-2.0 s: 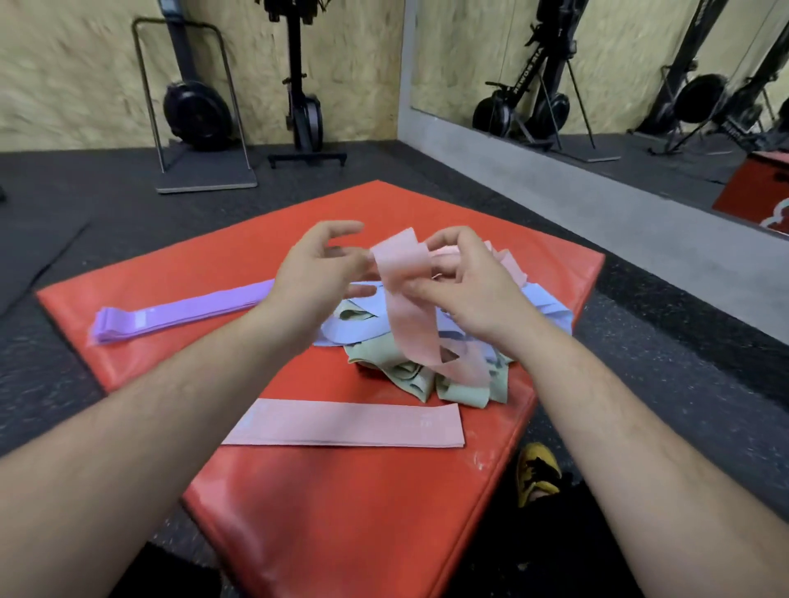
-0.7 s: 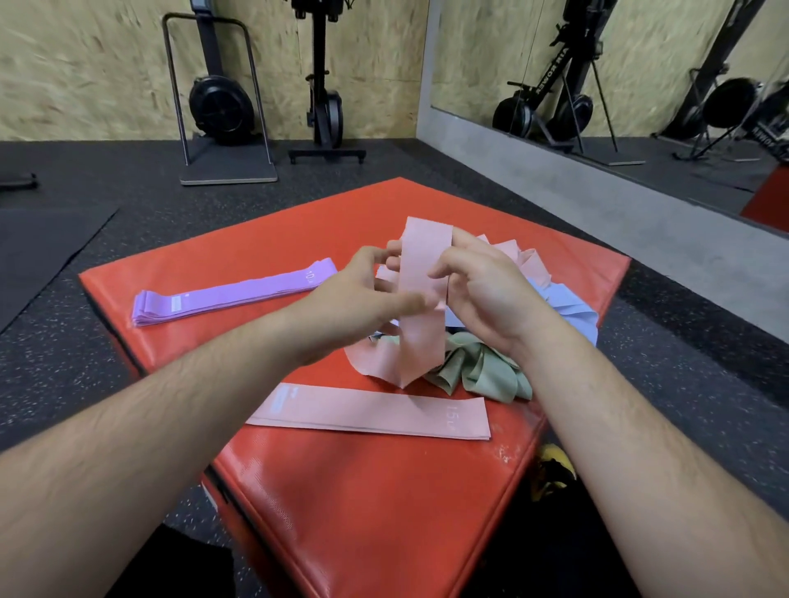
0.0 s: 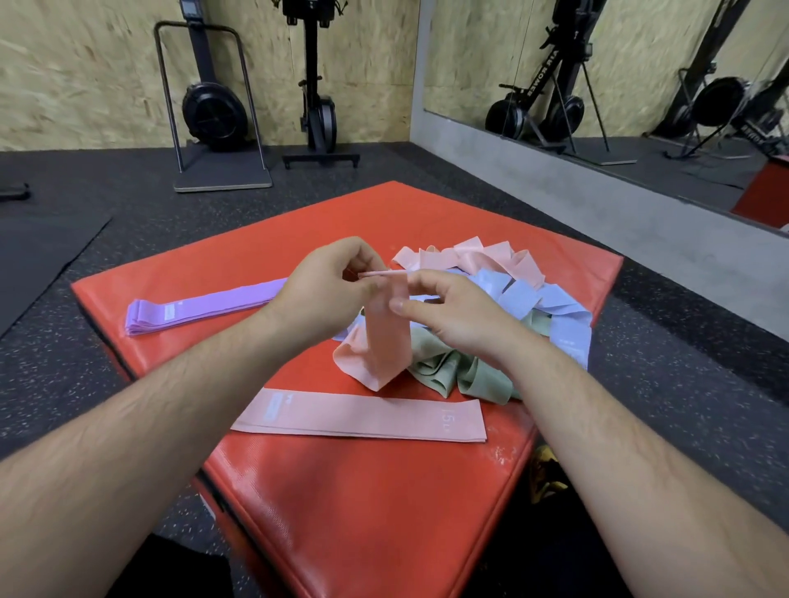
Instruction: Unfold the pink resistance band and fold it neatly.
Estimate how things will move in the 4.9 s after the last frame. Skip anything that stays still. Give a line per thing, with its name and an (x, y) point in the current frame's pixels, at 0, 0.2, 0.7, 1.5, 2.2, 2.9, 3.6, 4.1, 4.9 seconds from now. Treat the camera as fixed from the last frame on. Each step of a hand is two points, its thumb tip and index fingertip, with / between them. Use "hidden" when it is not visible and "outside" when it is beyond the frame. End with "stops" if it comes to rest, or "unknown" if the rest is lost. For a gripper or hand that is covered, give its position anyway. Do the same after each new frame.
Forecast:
pink resistance band: (387, 335) (381, 332) (368, 340) (366, 413) (410, 416) (372, 412) stops
bunch of pink resistance bands: (475, 258) (475, 258) (475, 258) (475, 258) (475, 258) (475, 258) (449, 245) (463, 177) (451, 293)
left hand: (383, 279)/(384, 277) (387, 286)/(382, 280) (276, 299)/(266, 298) (316, 430)/(326, 389) (384, 435)/(391, 403) (458, 288)/(462, 267) (437, 284)/(444, 265) (420, 245)/(412, 213) (433, 280)/(434, 254)
right hand: (394, 303)/(385, 292) (390, 302)/(379, 296) (420, 368)/(420, 347) (429, 429)/(413, 394) (436, 431)/(421, 395) (487, 268)/(486, 259) (488, 239)/(484, 236) (493, 161)/(471, 149) (461, 278)/(472, 285)

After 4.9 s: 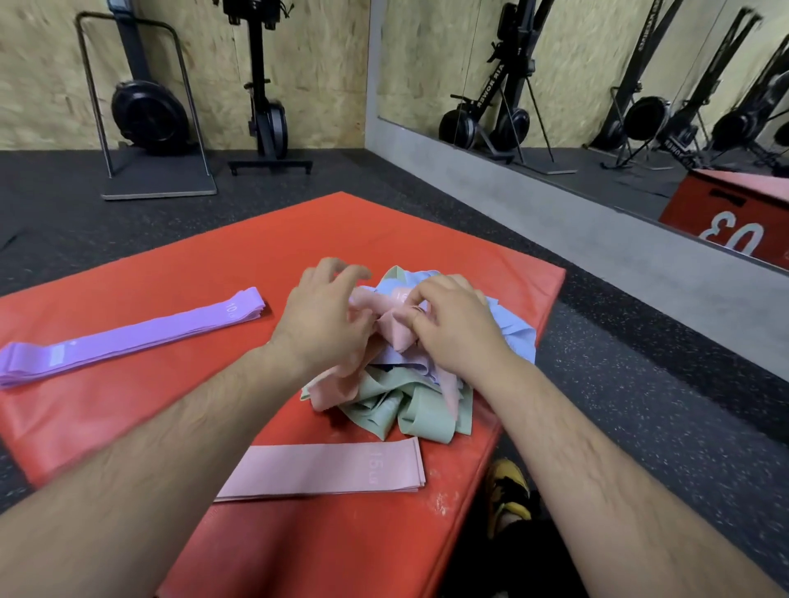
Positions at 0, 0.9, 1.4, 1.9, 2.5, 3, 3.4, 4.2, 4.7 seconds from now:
bunch of pink resistance bands: (385, 327) (322, 395) (322, 395) (322, 395) (322, 395) (322, 395) (322, 395) hidden hidden
pink resistance band: hidden (390, 345) (281, 312) (261, 372) (273, 471) (307, 477) (286, 478) stops
pink resistance band: hidden hidden hidden hidden hidden hidden hidden (276, 363) (217, 350)
left hand: (366, 311)/(369, 281) (359, 289)/(332, 262) (283, 363)/(251, 301) (168, 375)/(175, 383) (158, 463)/(166, 454) (255, 522)/(277, 450) (298, 446)/(284, 403) (268, 360)/(250, 359) (115, 324)/(91, 322)
right hand: (396, 309)/(408, 315) (385, 252)/(384, 248) (328, 308)/(314, 293) (326, 331)/(332, 338) (371, 460)/(361, 441) (376, 504)/(361, 449) (353, 441)/(363, 419) (291, 380)/(302, 367) (273, 372)/(300, 355)

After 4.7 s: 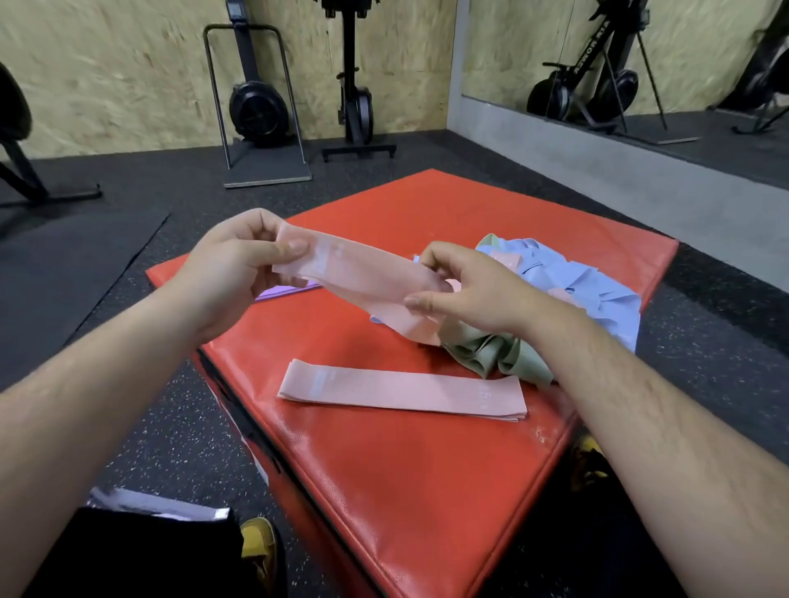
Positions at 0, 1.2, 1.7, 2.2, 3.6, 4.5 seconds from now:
pink resistance band: (367, 279) (399, 352) (398, 389) (419, 391) (399, 390) hidden
pink resistance band: hidden (429, 319) (429, 319) (429, 319) (348, 295) (395, 385)
left hand: (303, 253)/(292, 248) (298, 333)/(293, 327) (298, 375)/(299, 358) (386, 411)/(394, 380) (294, 276)/(293, 265) (306, 375)/(301, 343)
right hand: (406, 300)/(427, 289) (491, 337)/(509, 354) (488, 395)/(493, 383) (460, 415)/(448, 377) (399, 327)/(402, 319) (474, 387)/(471, 378)

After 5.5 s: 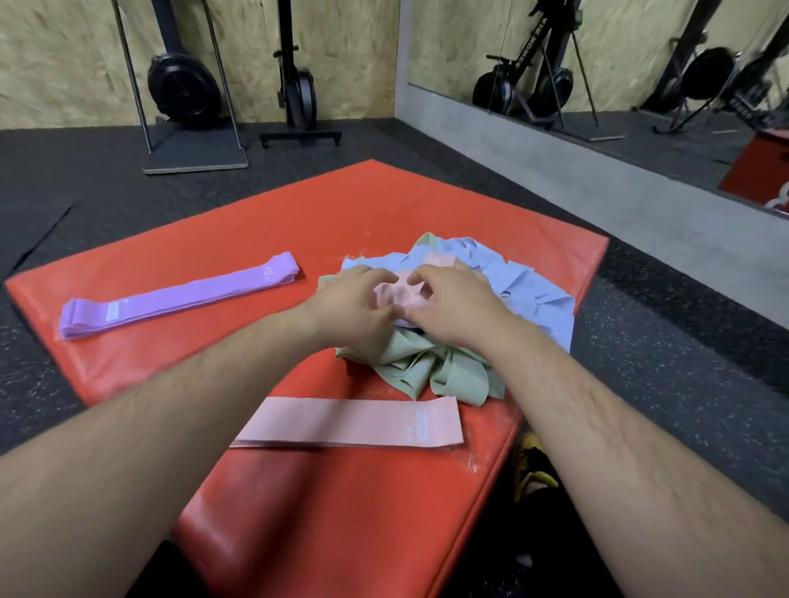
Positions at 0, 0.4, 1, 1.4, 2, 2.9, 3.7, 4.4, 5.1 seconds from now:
pink resistance band: (402, 293) (393, 277) (351, 273) (362, 303) (287, 303) (304, 336) (346, 417) (330, 420) (330, 420)
pink resistance band: hidden hidden hidden hidden (351, 323) (351, 323) (351, 323) (387, 305) (374, 302)
left hand: (403, 306)/(395, 281) (400, 281)/(389, 279) (327, 248)/(305, 249) (382, 269)/(367, 250) (285, 254)/(265, 258) (159, 308)/(150, 313) (304, 472)/(322, 405) (362, 338)/(379, 308) (335, 276)/(342, 255)
right hand: (405, 305)/(406, 281) (408, 280)/(401, 254) (382, 263)/(389, 265) (375, 261)/(380, 250) (332, 246)/(314, 247) (386, 351)/(383, 338) (396, 461)/(375, 396) (437, 315)/(402, 306) (423, 260)/(419, 248)

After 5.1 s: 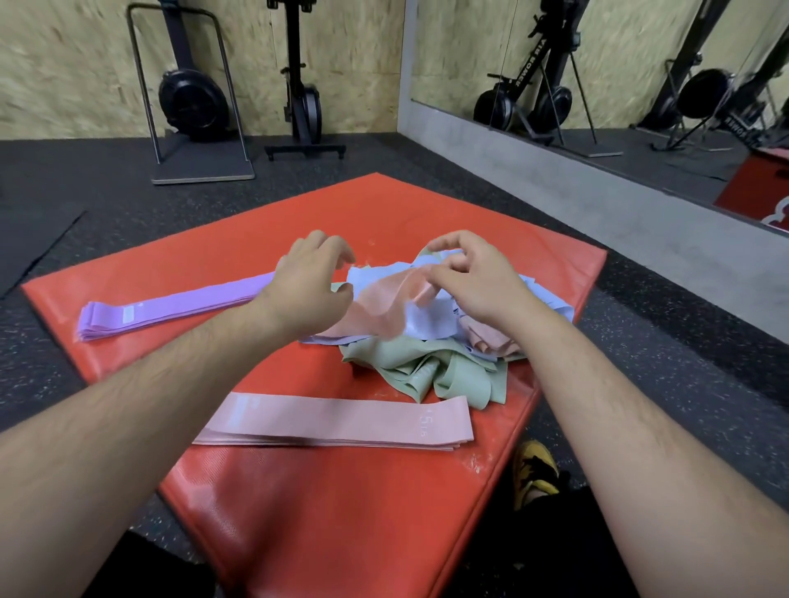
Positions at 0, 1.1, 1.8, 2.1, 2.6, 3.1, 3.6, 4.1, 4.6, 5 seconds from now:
pink resistance band: (382, 306) (282, 287) (337, 377) (335, 405) (355, 401) (345, 411) stops
pink resistance band: (488, 335) (488, 335) (488, 335) (488, 335) (488, 335) (488, 335) (489, 334) (444, 297) (366, 327) (335, 387)
left hand: (345, 282)/(351, 262) (225, 223)/(216, 237) (212, 352)/(197, 357) (220, 409)/(212, 384) (304, 450)/(328, 400) (449, 378)/(449, 349) (468, 347)/(476, 331) (424, 286)/(427, 287) (283, 294)/(291, 299) (219, 362)/(215, 371)
right hand: (429, 268)/(425, 257) (284, 337)/(303, 318) (431, 376)/(430, 375) (428, 417)/(429, 411) (380, 445)/(372, 400) (486, 346)/(482, 342) (502, 337)/(501, 344) (438, 305)/(432, 289) (401, 348)/(421, 341) (453, 375)/(446, 376)

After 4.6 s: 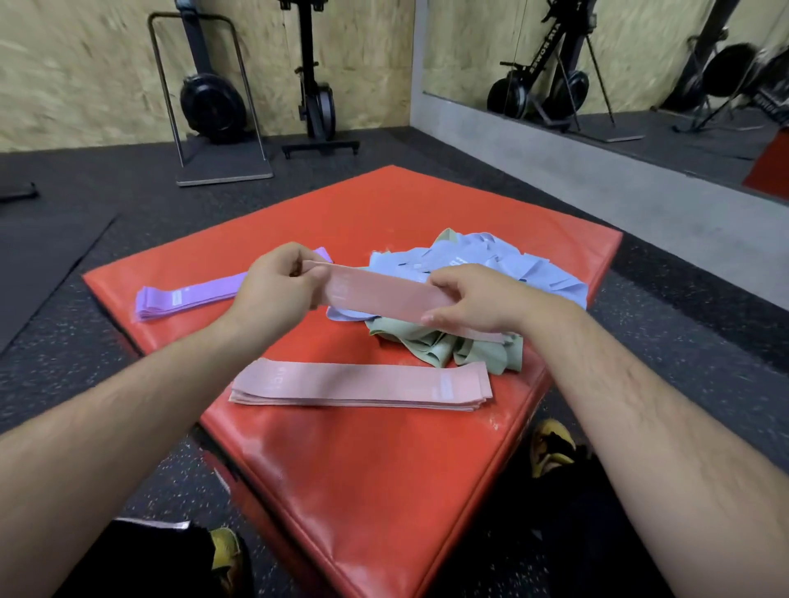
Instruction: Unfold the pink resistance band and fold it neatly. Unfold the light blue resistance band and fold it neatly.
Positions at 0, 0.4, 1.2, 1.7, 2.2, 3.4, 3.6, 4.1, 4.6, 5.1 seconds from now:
stack of pink resistance bands: (360, 383) (360, 383) (360, 383) (372, 382) (366, 398) (231, 294) (228, 293) (221, 291) stops
pink resistance band: (392, 297) (364, 355) (369, 383) (369, 384) (364, 411) (220, 289) stops
light blue resistance band: (350, 313) (350, 313) (350, 313) (350, 313) (350, 313) (350, 313) (350, 313) (350, 313) (350, 313) (373, 279)
left hand: (317, 270)/(325, 274) (262, 332)/(260, 340) (338, 406)/(349, 365) (348, 398)/(344, 367) (331, 415)/(325, 388) (165, 319)/(152, 323) (172, 318)/(148, 320) (176, 293)/(153, 289) (346, 289)/(337, 280) (351, 269)/(365, 263)
right hand: (423, 317)/(441, 311) (472, 342)/(465, 343) (407, 414)/(390, 362) (397, 388)/(397, 368) (412, 412)/(403, 381) (324, 270)/(323, 255) (326, 275)/(327, 256) (323, 268)/(314, 268) (394, 294)/(387, 289) (368, 282)/(354, 263)

